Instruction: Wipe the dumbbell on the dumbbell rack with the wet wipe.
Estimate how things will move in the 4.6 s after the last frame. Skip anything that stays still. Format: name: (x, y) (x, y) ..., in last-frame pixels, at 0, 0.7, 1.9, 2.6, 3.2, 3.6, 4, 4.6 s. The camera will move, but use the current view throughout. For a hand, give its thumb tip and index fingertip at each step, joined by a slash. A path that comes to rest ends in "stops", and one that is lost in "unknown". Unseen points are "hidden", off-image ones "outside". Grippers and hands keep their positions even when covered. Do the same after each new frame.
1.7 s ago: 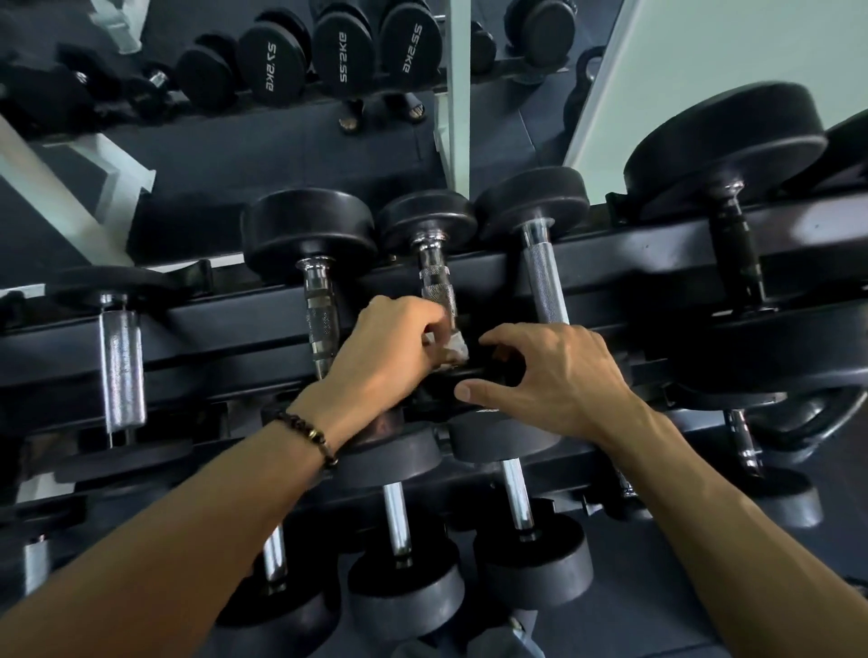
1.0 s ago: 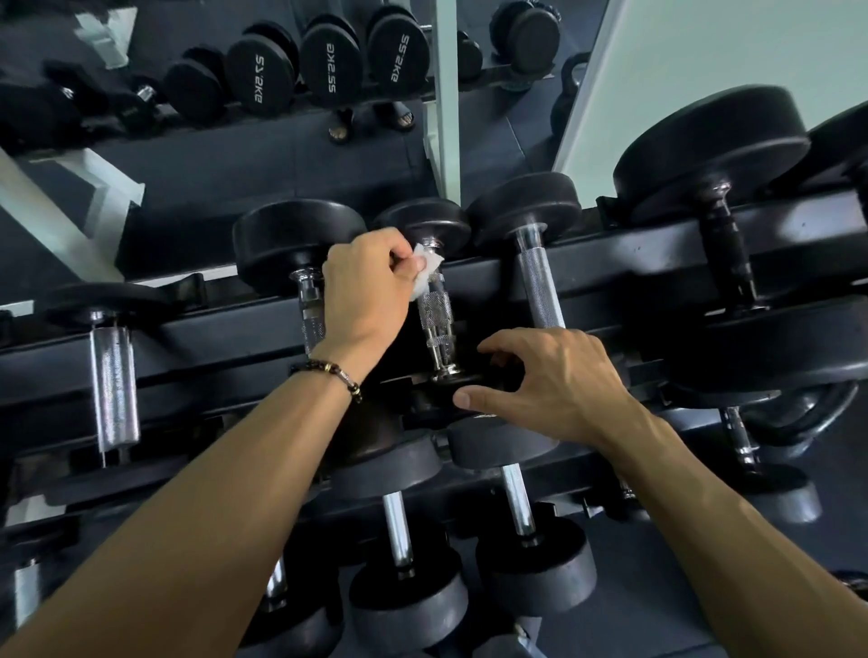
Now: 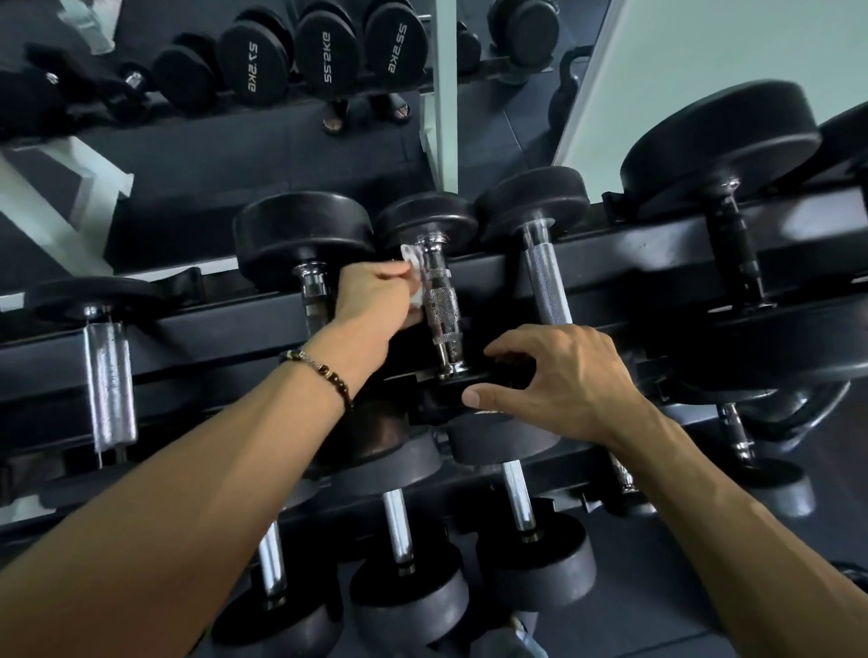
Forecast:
white wet wipe: (412, 275) (424, 331) (414, 304) (409, 267) (431, 356) (447, 350) (409, 335) (331, 319)
left hand: (416, 285)/(418, 268) (420, 357)/(444, 338) (415, 315)/(422, 291) (408, 291)/(416, 262) (403, 369)/(435, 356) (418, 366)/(425, 359) (399, 346)/(407, 325) (311, 413)/(331, 406)
right hand: (460, 389)/(480, 349) (463, 389)/(481, 351) (461, 386)/(481, 352) (459, 389)/(483, 351) (462, 390)/(484, 353) (463, 389)/(483, 357) (408, 380)/(405, 308) (347, 321)/(342, 344)

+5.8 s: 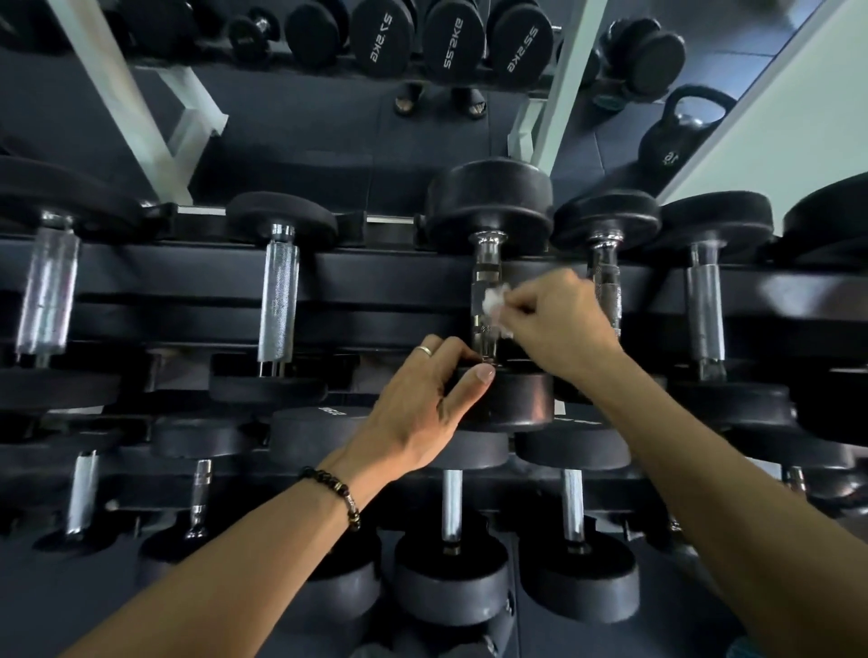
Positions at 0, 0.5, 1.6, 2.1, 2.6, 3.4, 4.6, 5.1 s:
white wet wipe: (495, 307) (494, 325) (463, 282) (462, 332) (483, 266) (494, 310) (508, 288) (508, 298)
left hand: (489, 363)/(477, 377) (490, 362)/(477, 377) (479, 376)/(460, 354) stops
right hand: (486, 296)/(507, 332) (490, 333)/(503, 331) (477, 277)/(437, 280) (473, 344)/(441, 357) (509, 273)/(496, 277) (499, 296)/(502, 330) (498, 286)/(495, 279) (493, 291)/(487, 297)

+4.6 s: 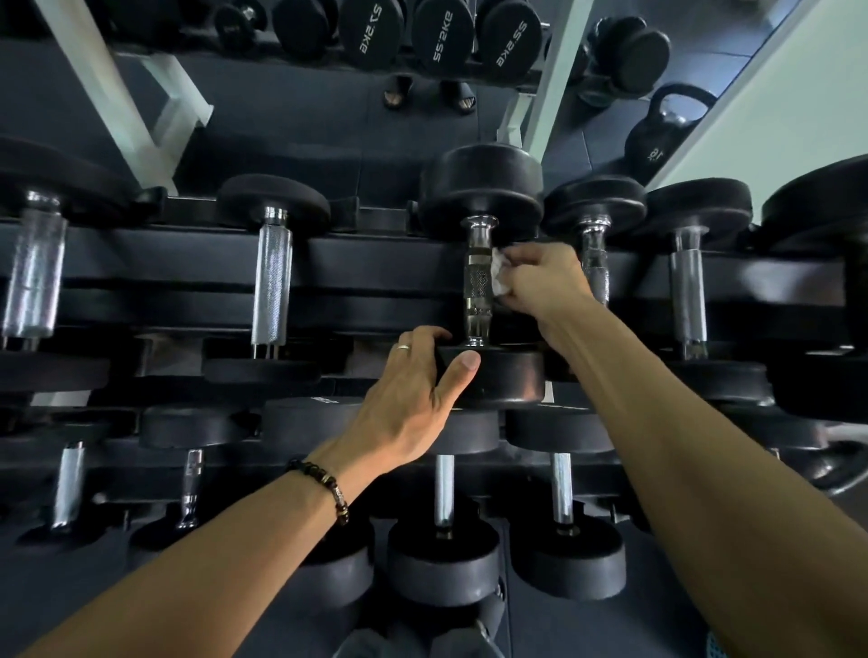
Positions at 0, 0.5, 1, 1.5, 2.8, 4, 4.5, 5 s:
white wet wipe: (499, 273) (499, 282) (478, 277) (466, 316) (502, 245) (464, 258) (461, 272) (459, 293)
left hand: (472, 352)/(453, 338) (473, 352)/(453, 337) (473, 352)/(452, 338) (473, 354)/(456, 339) (471, 349)/(453, 334) (465, 267)/(464, 275) (477, 262)/(474, 279) (464, 285)/(468, 296)
right hand: (490, 271)/(486, 264) (485, 276)/(479, 281) (499, 276)/(479, 263) (504, 326)/(474, 318) (493, 239)/(485, 240) (511, 316)/(496, 319) (499, 316)/(495, 327) (485, 346)/(500, 327)

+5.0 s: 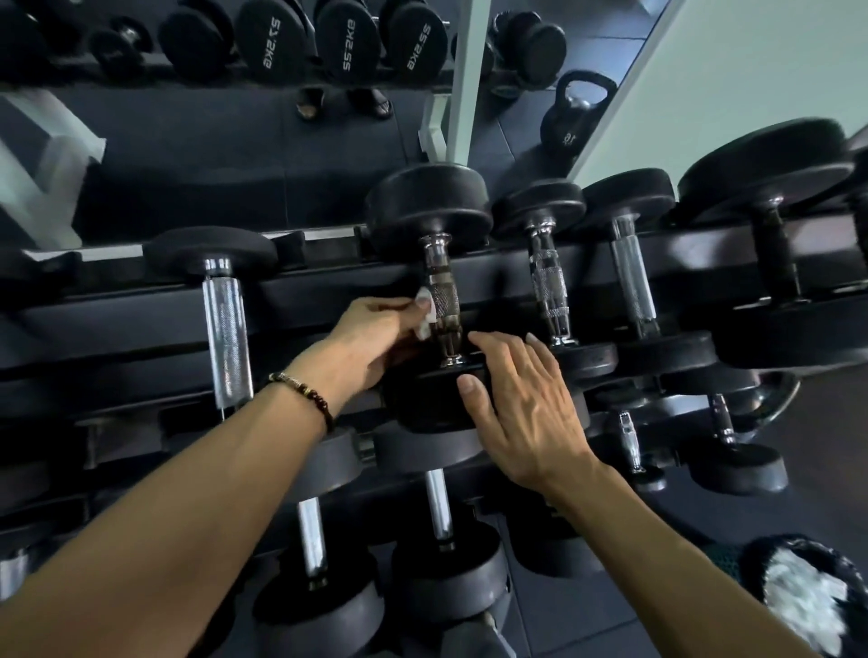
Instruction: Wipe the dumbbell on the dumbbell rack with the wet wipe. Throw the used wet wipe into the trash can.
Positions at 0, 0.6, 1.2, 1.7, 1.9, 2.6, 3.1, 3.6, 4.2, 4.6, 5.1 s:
white wet wipe: (425, 312) (431, 288) (434, 324) (429, 301) (436, 332) (435, 306) (434, 321) (430, 302) (452, 380) (726, 525) outside
left hand: (429, 304)/(434, 313) (421, 305)/(442, 292) (418, 346)/(450, 326) (426, 321)/(443, 309) (440, 333)/(447, 328) (465, 306)/(445, 308) (461, 316)/(444, 314) (455, 300)/(448, 308) (485, 422)/(473, 378) (746, 558)/(737, 527) outside
right hand: (466, 366)/(472, 340) (463, 368)/(471, 347) (461, 369)/(468, 349) (462, 369)/(468, 350) (462, 370)/(469, 350) (463, 369)/(472, 351) (464, 367)/(469, 352) (463, 367)/(468, 353) (474, 370)/(475, 377) (748, 516)/(750, 542) outside

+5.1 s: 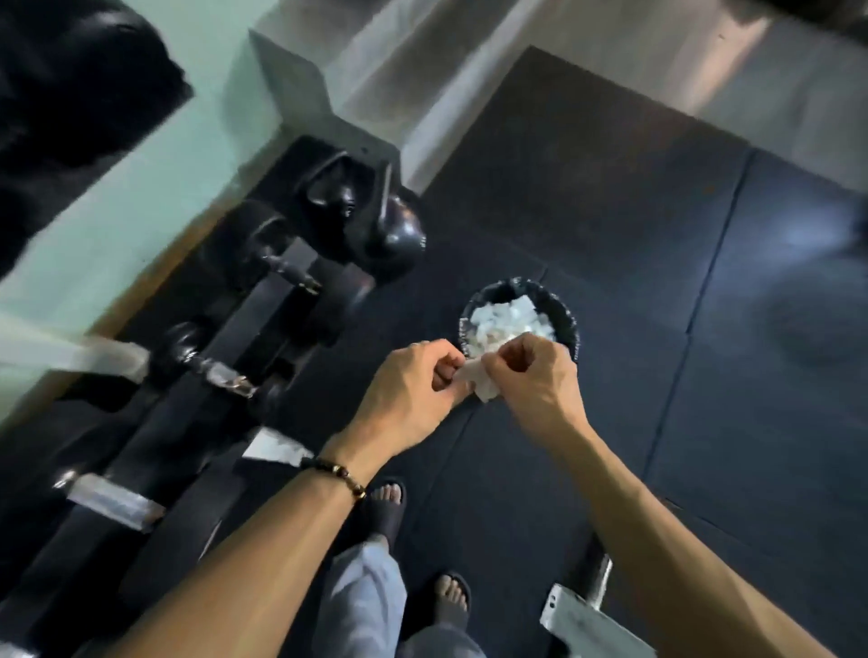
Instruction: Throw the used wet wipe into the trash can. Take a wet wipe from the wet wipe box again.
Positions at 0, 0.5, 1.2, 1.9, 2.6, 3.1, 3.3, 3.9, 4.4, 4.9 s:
white wet wipe: (477, 376) (532, 316) hidden hidden hidden hidden hidden hidden hidden hidden
left hand: (470, 385)/(464, 370) (519, 331)/(519, 317) (693, 596)/(689, 572) outside outside outside outside outside outside outside
right hand: (488, 353)/(496, 363) (542, 317)/(545, 312) (781, 597)/(795, 598) outside outside outside outside outside outside outside

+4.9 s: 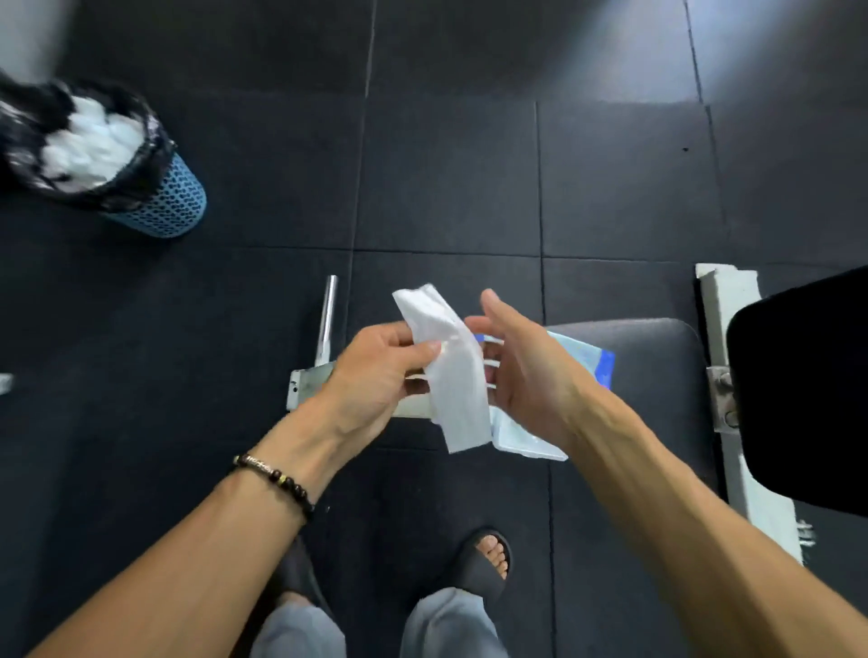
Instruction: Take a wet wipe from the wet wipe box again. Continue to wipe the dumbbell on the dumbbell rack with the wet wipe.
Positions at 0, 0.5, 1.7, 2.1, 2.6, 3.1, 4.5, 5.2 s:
white wet wipe: (449, 366) outside hidden hidden hidden hidden hidden hidden
left hand: (436, 347)/(459, 346) outside unknown
right hand: (470, 300)/(447, 332) outside unknown

